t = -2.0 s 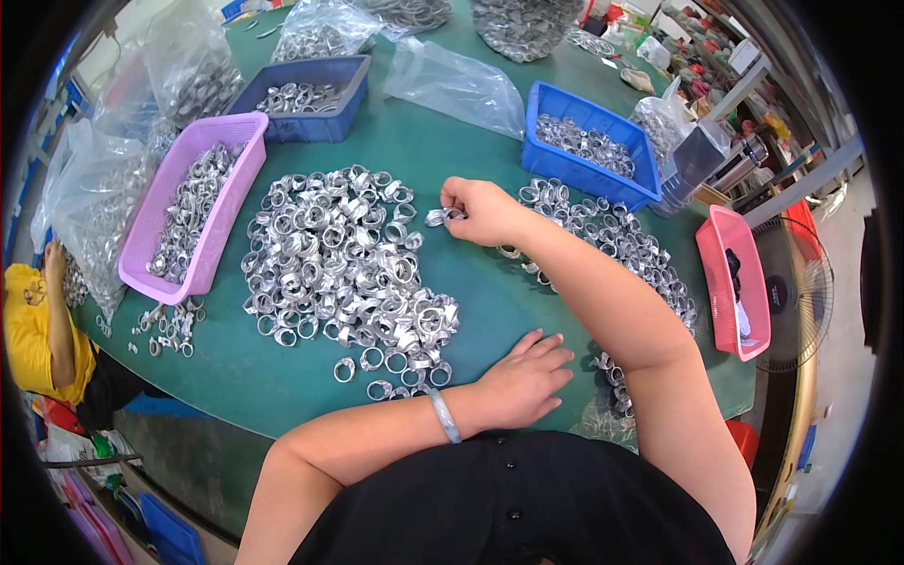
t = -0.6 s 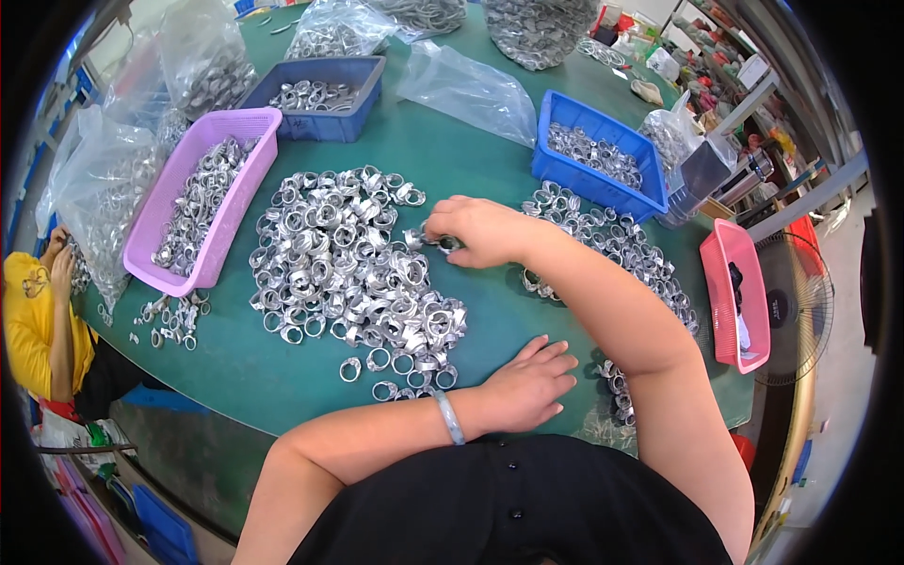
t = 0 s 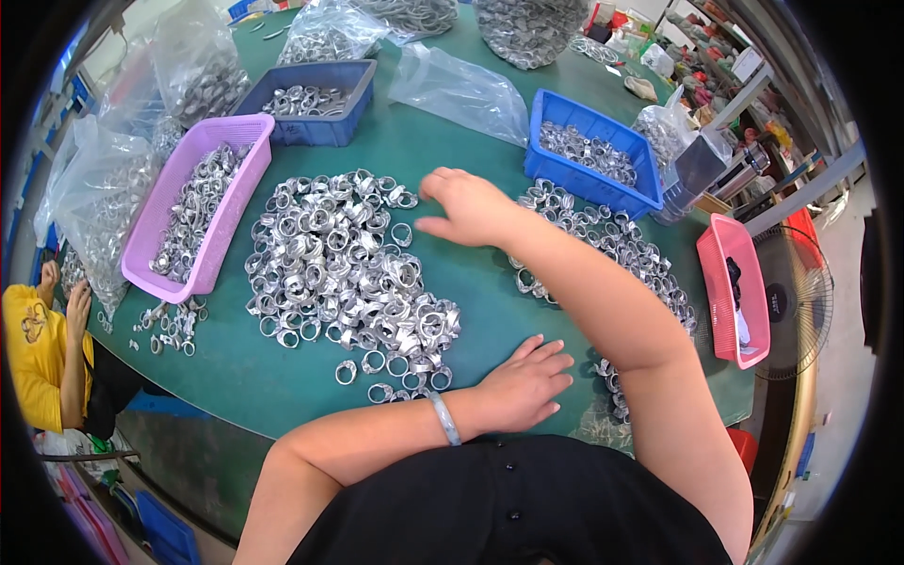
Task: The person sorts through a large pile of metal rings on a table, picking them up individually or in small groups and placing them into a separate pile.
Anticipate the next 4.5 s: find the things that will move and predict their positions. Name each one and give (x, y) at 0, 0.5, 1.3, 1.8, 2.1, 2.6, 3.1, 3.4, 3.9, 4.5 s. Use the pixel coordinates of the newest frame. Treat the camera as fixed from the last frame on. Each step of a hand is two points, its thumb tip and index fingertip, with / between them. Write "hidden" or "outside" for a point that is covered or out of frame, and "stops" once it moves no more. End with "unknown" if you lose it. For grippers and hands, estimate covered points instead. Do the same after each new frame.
silver metal ring: (401, 234) (438, 227) hidden hidden hidden hidden hidden hidden hidden hidden
small bunch of silver rings: hidden (388, 189) (406, 204) hidden hidden hidden hidden hidden hidden hidden
small bunch of silver rings: hidden hidden hidden hidden hidden (468, 284) (492, 284) (503, 277) hidden hidden
silver metal ring: hidden hidden hidden hidden hidden hidden (465, 309) (465, 309) (460, 293) (467, 288)
right hand: (422, 230)/(425, 201) (442, 221)/(437, 205) (403, 210)/(395, 186) (490, 232)/(488, 224) (471, 284)/(461, 241) (462, 302)/(457, 271) (493, 296)/(483, 263) (508, 290)/(497, 266) (459, 309)/(454, 290) (471, 295)/(467, 276)

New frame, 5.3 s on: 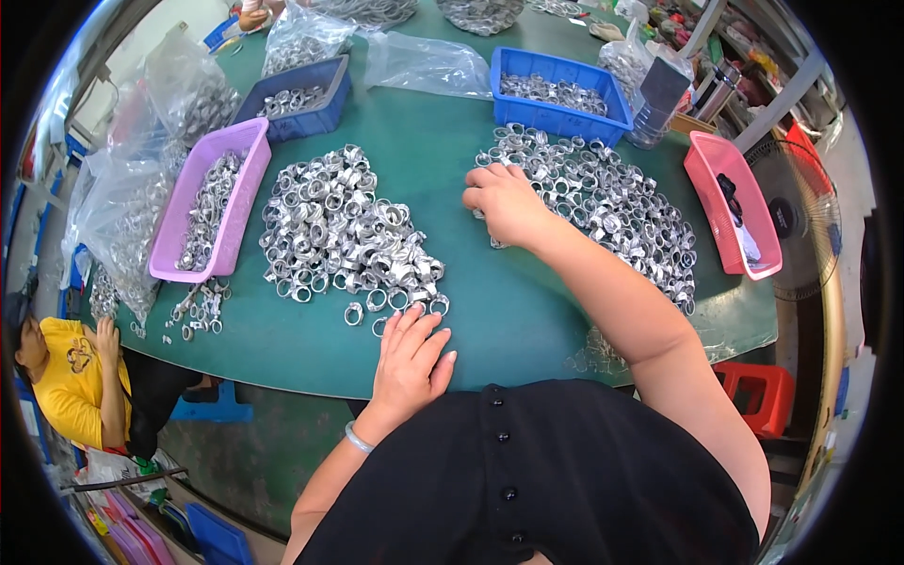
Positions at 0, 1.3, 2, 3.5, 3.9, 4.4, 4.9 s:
small bunch of silver rings: hidden hidden hidden (458, 253) (488, 246) (495, 247) hidden
right hand: (482, 211)/(468, 205) (521, 257)/(507, 241) (474, 259)/(465, 253) (466, 263)/(450, 248) (494, 254)/(481, 242) (447, 229)/(414, 194) (454, 277)/(448, 257)

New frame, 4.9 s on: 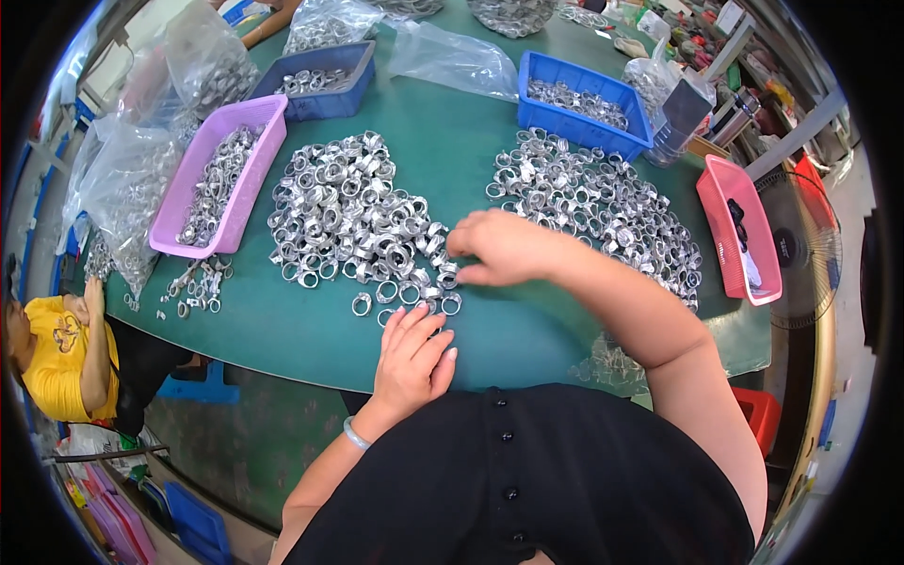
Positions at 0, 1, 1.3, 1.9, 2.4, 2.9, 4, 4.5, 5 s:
small bunch of silver rings: hidden (427, 286) (427, 286) (438, 277) (499, 263) hidden hidden hidden hidden
small bunch of silver rings: hidden hidden hidden hidden (436, 239) (442, 252) (488, 235) hidden hidden
small bunch of silver rings: hidden hidden hidden hidden hidden hidden (418, 225) (416, 225) (441, 203)
left hand: (448, 351)/(449, 334) (439, 349)/(442, 338) (428, 347)/(432, 338) (425, 346)/(427, 336) unknown
right hand: (466, 276)/(461, 255) (472, 287)/(468, 277) (475, 291)/(468, 268) (453, 291)/(443, 273) (502, 276)/(503, 256) (450, 249)/(440, 233) (482, 248)/(479, 225) (423, 242)/(405, 217) (445, 208)/(435, 190)

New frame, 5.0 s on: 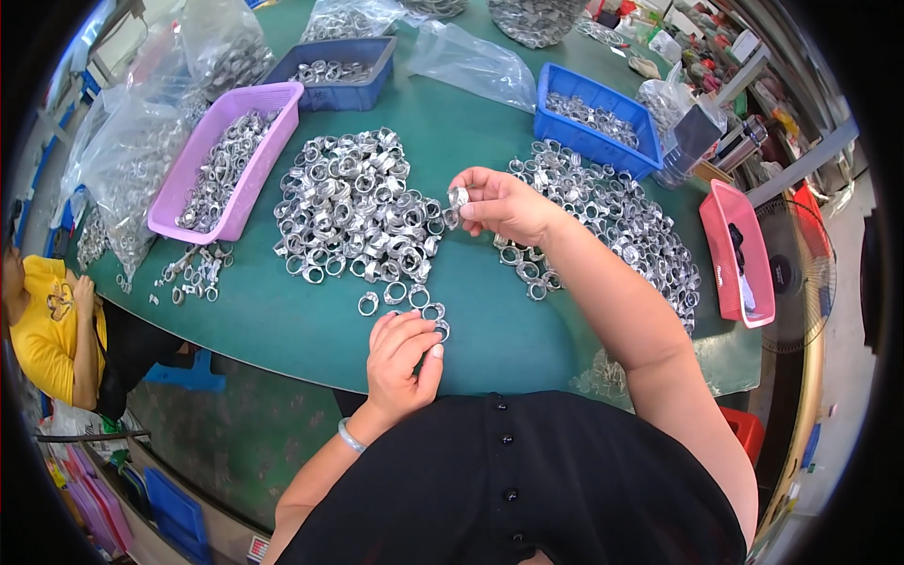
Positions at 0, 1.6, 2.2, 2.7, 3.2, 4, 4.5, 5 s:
silver metal ring: hidden (419, 201) (424, 200) (433, 195) (504, 162) hidden hidden hidden
right hand: (460, 212)/(451, 192) (516, 228)/(495, 219) (434, 216)/(419, 198) (439, 207)/(433, 193) (510, 162)/(509, 157) (427, 202)/(430, 197) (451, 218)/(433, 204) (435, 225)/(422, 204)

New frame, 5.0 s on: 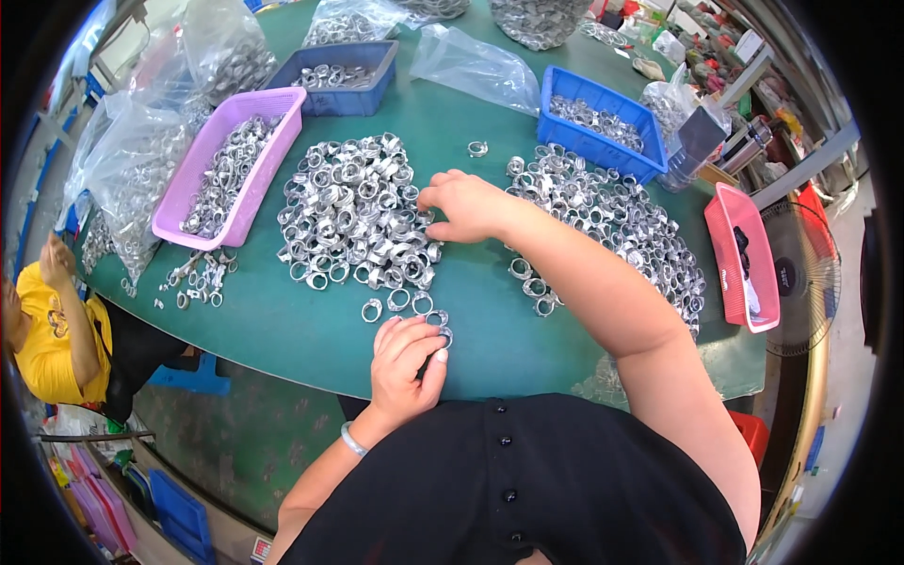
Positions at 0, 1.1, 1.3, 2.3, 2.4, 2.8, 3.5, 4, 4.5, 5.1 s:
small bunch of silver rings: hidden (419, 201) (449, 196) hidden hidden hidden hidden hidden hidden hidden
small bunch of silver rings: hidden hidden hidden hidden hidden (414, 260) (410, 259) (473, 242) hidden hidden
silver metal ring: hidden hidden hidden hidden hidden hidden (441, 338) (441, 338) (441, 338) (484, 333)
left hand: (441, 352)/(442, 342) (440, 353)/(441, 342) (440, 353)/(441, 341) (441, 352)/(442, 342) (441, 351)/(442, 342) (440, 352)/(441, 341) (432, 349)/(434, 341) (430, 347)/(433, 341) (409, 345)/(413, 332) (385, 346)/(384, 330)
right hand: (436, 232)/(423, 210) (429, 208)/(421, 200) (461, 202)/(455, 196) (439, 251)/(436, 237) (451, 248)/(444, 235) (443, 266)/(438, 246) (420, 272)/(404, 242) (481, 247)/(470, 230) (566, 239)/(541, 221) (493, 337)/(484, 314)

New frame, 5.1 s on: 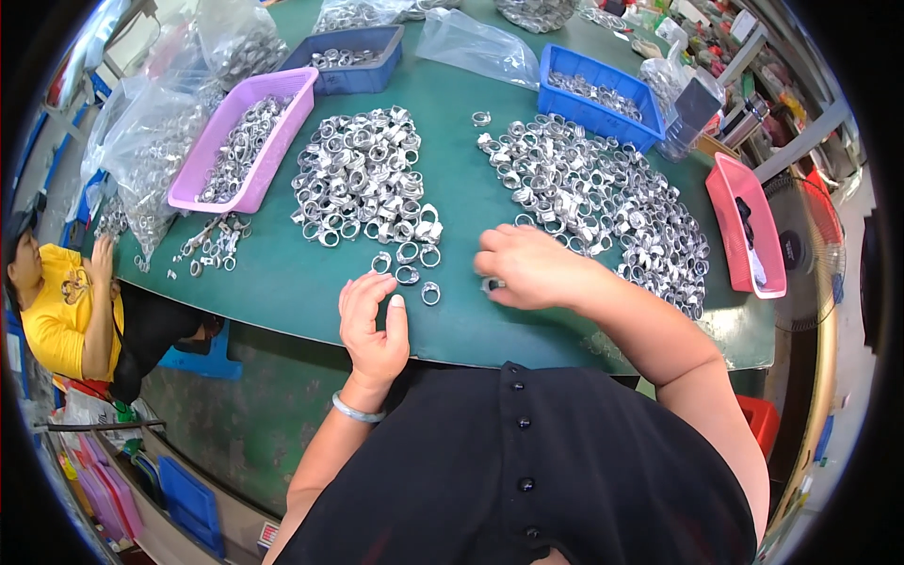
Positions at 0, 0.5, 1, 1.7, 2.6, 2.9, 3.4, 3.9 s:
small bunch of silver rings: hidden hidden hidden hidden (437, 237) (457, 266) (466, 267) (466, 267)
left hand: (395, 300)/(395, 283) (398, 302)/(398, 285) (396, 303)/(389, 280) (402, 292)/(380, 255) (465, 317)/(455, 279) (452, 300)/(436, 261) (444, 270)/(430, 236) (442, 267)/(432, 246)
right hand: (501, 293)/(492, 271) (447, 298)/(442, 267) (423, 289)/(424, 259) (416, 241)/(414, 228) (448, 253)/(435, 230) (472, 275)/(459, 257) (451, 245)/(444, 231) (480, 262)/(475, 259)

